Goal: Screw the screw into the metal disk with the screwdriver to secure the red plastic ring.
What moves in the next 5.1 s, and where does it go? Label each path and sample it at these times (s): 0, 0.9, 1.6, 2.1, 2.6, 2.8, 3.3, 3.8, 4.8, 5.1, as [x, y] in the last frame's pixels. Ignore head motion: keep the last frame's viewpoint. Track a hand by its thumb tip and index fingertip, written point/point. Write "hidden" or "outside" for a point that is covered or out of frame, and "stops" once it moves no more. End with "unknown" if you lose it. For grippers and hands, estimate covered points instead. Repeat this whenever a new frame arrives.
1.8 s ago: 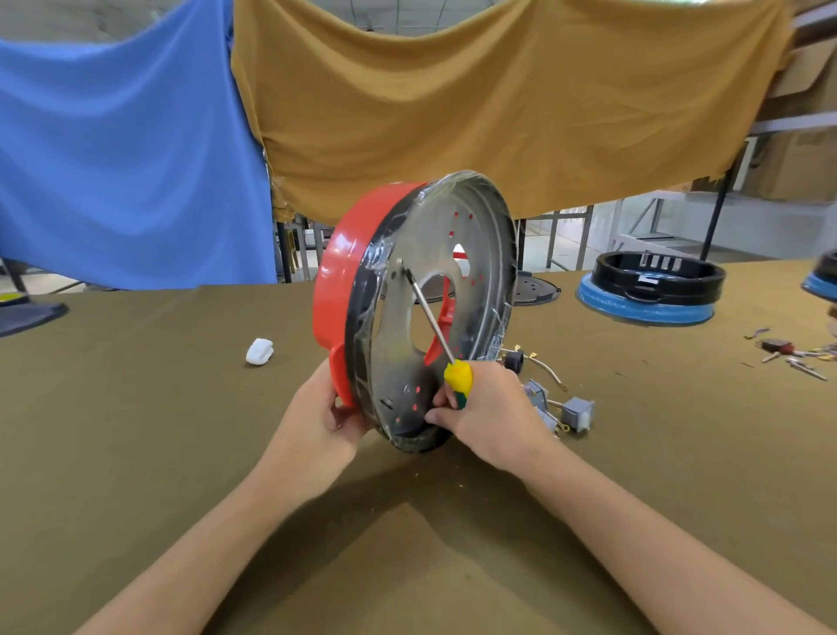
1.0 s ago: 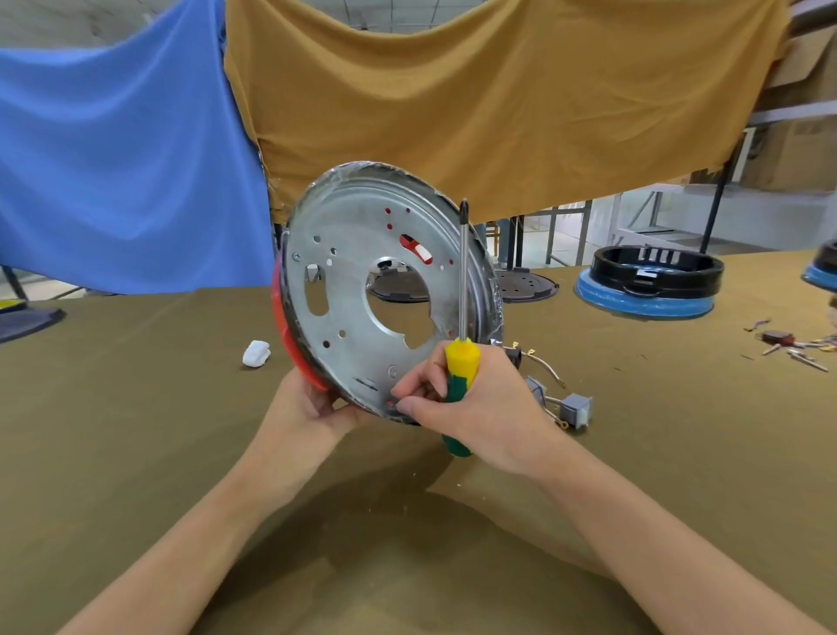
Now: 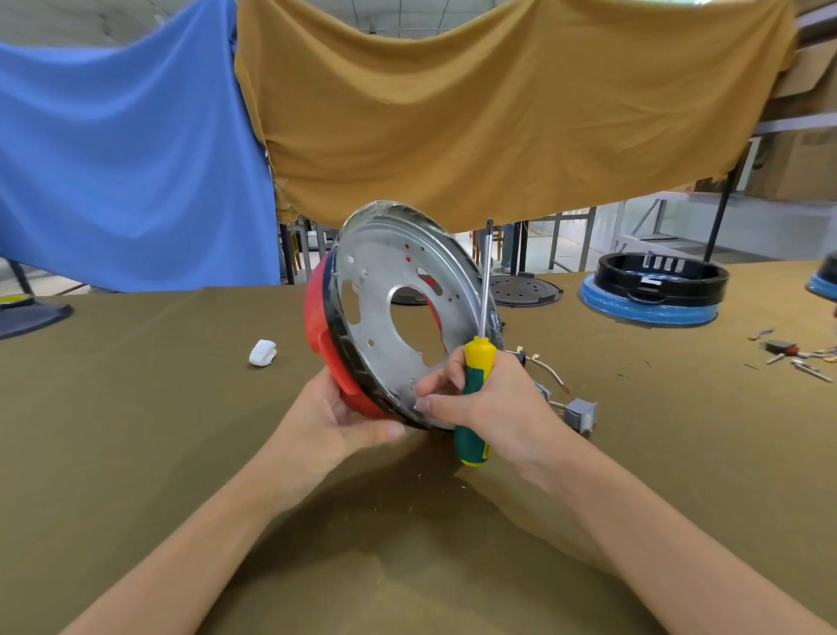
metal disk with red plastic ring: [403, 316] [387, 301] [406, 313] [394, 306] [386, 304] [400, 316] [354, 309] [409, 325] [423, 327] [420, 326]
yellow and green screwdriver: [480, 354] [482, 360] [476, 367] [477, 371] [488, 349] [469, 362] [497, 354] [464, 375] [452, 391] [445, 394]
left hand: [397, 438]/[390, 372] [385, 416]/[378, 363] [397, 422]/[396, 370] [391, 414]/[388, 369] [398, 419]/[387, 364] [397, 429]/[385, 364] [357, 402]/[345, 342] [383, 448]/[378, 377] [394, 459]/[391, 383] [393, 457]/[390, 385]
right hand: [420, 408]/[454, 393] [440, 391]/[447, 391] [451, 398]/[463, 398] [446, 392]/[459, 399] [442, 363]/[444, 372] [419, 385]/[423, 393] [449, 386]/[454, 391] [415, 411]/[418, 411] [408, 434]/[410, 428] [401, 433]/[416, 427]

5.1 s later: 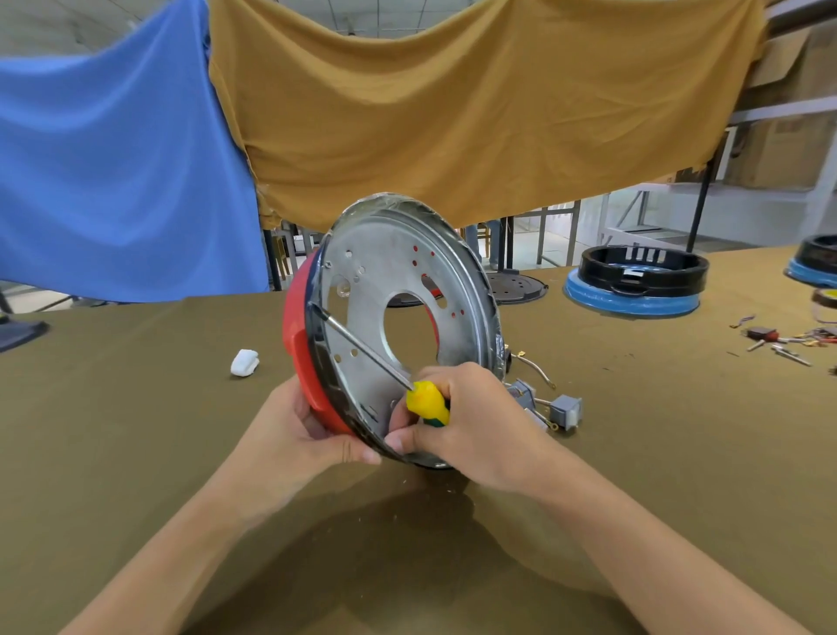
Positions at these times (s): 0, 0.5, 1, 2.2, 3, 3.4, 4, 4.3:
metal disk with red plastic ring: [398, 330] [387, 327] [360, 339] [362, 353] [364, 353] [362, 342] [357, 348] [358, 349]
yellow and green screwdriver: [425, 398] [433, 386] [423, 409] [454, 346] [451, 360] [440, 378] [458, 366] [460, 363]
left hand: [375, 466]/[370, 391] [380, 448]/[370, 379] [357, 407]/[353, 358] [372, 389]/[363, 333] [367, 389]/[363, 334] [357, 386]/[355, 336] [360, 391]/[361, 332] [363, 389]/[362, 332]
right hand: [382, 440]/[397, 434] [386, 419]/[407, 422] [377, 428]/[369, 382] [400, 364]/[432, 377] [398, 371]/[419, 383] [385, 389]/[419, 404] [398, 376]/[421, 394] [400, 376]/[423, 395]

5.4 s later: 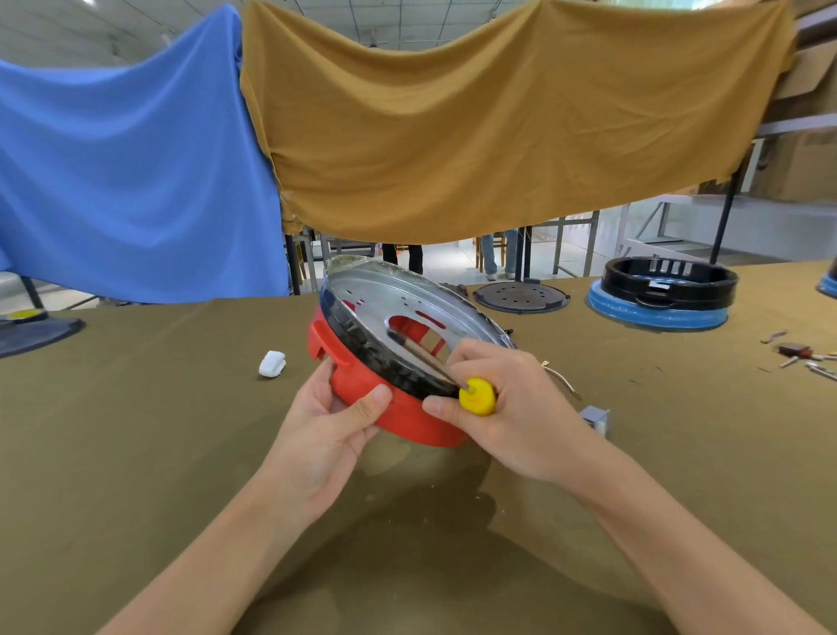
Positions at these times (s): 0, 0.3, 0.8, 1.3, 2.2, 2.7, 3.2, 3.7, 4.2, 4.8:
metal disk with red plastic ring: [408, 348] [437, 340] [423, 322] [417, 318] [403, 323] [408, 322] [414, 334] [428, 335] [424, 345] [435, 353]
yellow and green screwdriver: [475, 394] [453, 428] [423, 472] [414, 480] [415, 471] [436, 442] [419, 409] [424, 431] [423, 363] [395, 386]
left hand: [391, 390]/[389, 345] [396, 397]/[395, 349] [375, 408]/[377, 351] [367, 396]/[347, 338] [352, 398]/[338, 352] [356, 398]/[341, 349] [356, 405]/[342, 357] [367, 400]/[348, 354] [368, 405]/[359, 368] [369, 405]/[370, 376]
right hand: [422, 399]/[444, 416] [426, 418]/[423, 414] [411, 448]/[399, 419] [394, 455]/[384, 417] [387, 457]/[372, 415] [394, 440]/[391, 451] [397, 435]/[399, 434] [411, 443]/[415, 439] [400, 407]/[403, 418] [378, 419]/[395, 420]

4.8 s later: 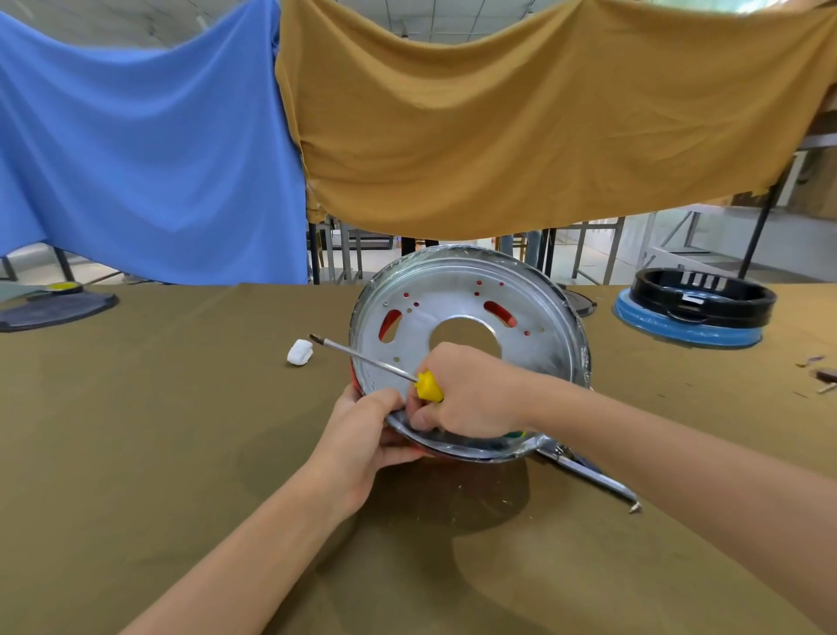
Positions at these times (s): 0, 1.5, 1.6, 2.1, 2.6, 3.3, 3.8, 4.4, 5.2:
metal disk with red plastic ring: [468, 355] [459, 362] [459, 364] [418, 349] [393, 323] stops
yellow and green screwdriver: [428, 385] [428, 380] [429, 380] [475, 339] [494, 413] [488, 417] [483, 421] [477, 422] [462, 405]
left hand: [399, 401]/[401, 372] [395, 411]/[401, 392] [397, 411]/[402, 393] [372, 396]/[373, 375] [351, 380]/[334, 351] [355, 381]/[335, 351] stops
right hand: [410, 416]/[426, 418] [402, 412]/[429, 407] [401, 411]/[429, 409] [479, 358]/[478, 352] [490, 423]/[519, 442] [477, 426]/[501, 440] [470, 432]/[471, 419] [463, 426]/[481, 420] [474, 413]/[485, 387]

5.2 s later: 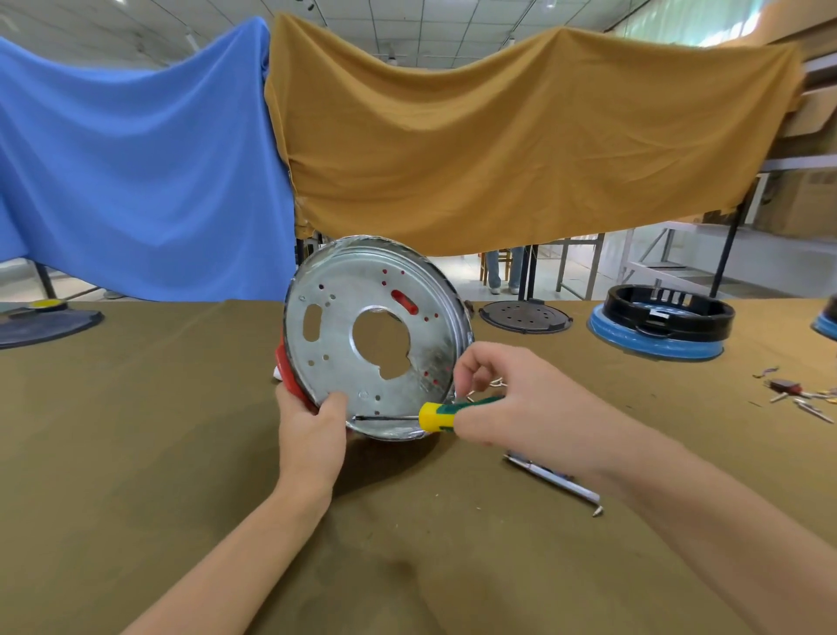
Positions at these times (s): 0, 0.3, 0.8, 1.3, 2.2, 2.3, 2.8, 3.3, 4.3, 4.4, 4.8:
metal disk with red plastic ring: [377, 338] [369, 337] [367, 330] [364, 329] stops
yellow and green screwdriver: [434, 418] [429, 402] [428, 407] [425, 429] [426, 432] [425, 435] [424, 424] [423, 416] stops
left hand: [340, 400]/[319, 370] [335, 399]/[312, 372] [328, 394]/[305, 369] [327, 395]/[304, 368] [323, 387]/[305, 368] [322, 388]/[303, 367] [325, 389]/[303, 365] [325, 390]/[303, 362] stops
right hand: [444, 425]/[455, 400] [449, 378]/[467, 372] [462, 403]/[468, 392] [453, 410]/[464, 430] [458, 411]/[463, 436] [455, 423]/[462, 437] [458, 411]/[466, 424] [461, 416]/[469, 403] [457, 425]/[460, 400] stops

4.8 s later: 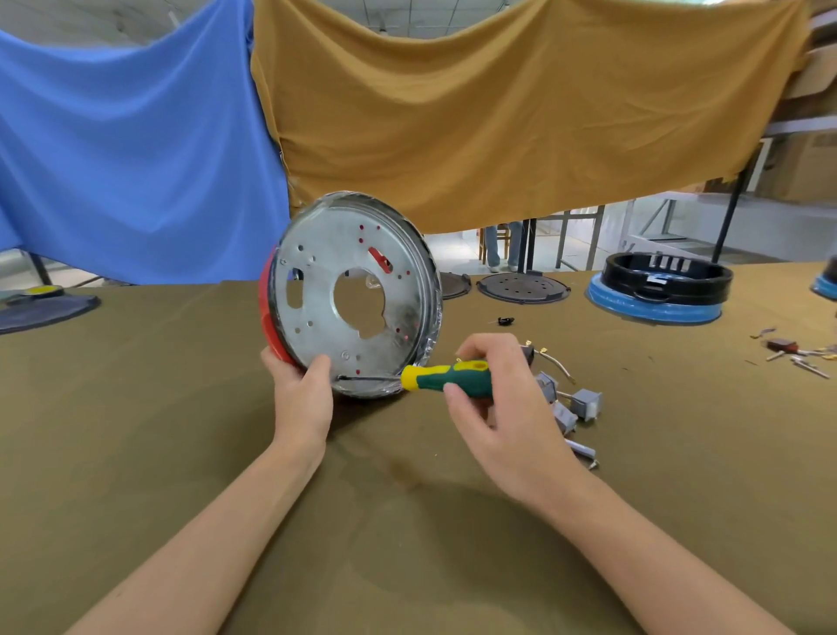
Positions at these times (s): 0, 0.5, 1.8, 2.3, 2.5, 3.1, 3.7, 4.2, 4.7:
metal disk with red plastic ring: [353, 296] [351, 296] [357, 295] [344, 304] [372, 313] [432, 302] [433, 301] [396, 305] [417, 313]
yellow and green screwdriver: [412, 378] [413, 381] [413, 385] [481, 320] [516, 306] [570, 334] [573, 326] [537, 334] [577, 387]
left hand: [325, 365]/[299, 338] [326, 366]/[299, 337] [328, 360]/[300, 330] [308, 344]/[292, 343] [332, 352]/[329, 345] [380, 375]/[363, 336] [377, 364]/[367, 340] [356, 351]/[352, 345] [363, 357]/[354, 343]
right hand: [447, 385]/[453, 361] [442, 387]/[450, 362] [442, 377]/[460, 381] [526, 330]/[524, 336] [508, 343]/[503, 340] [500, 370]/[517, 358] [511, 354]/[520, 350] [504, 374]/[526, 382] [580, 455]/[593, 432]

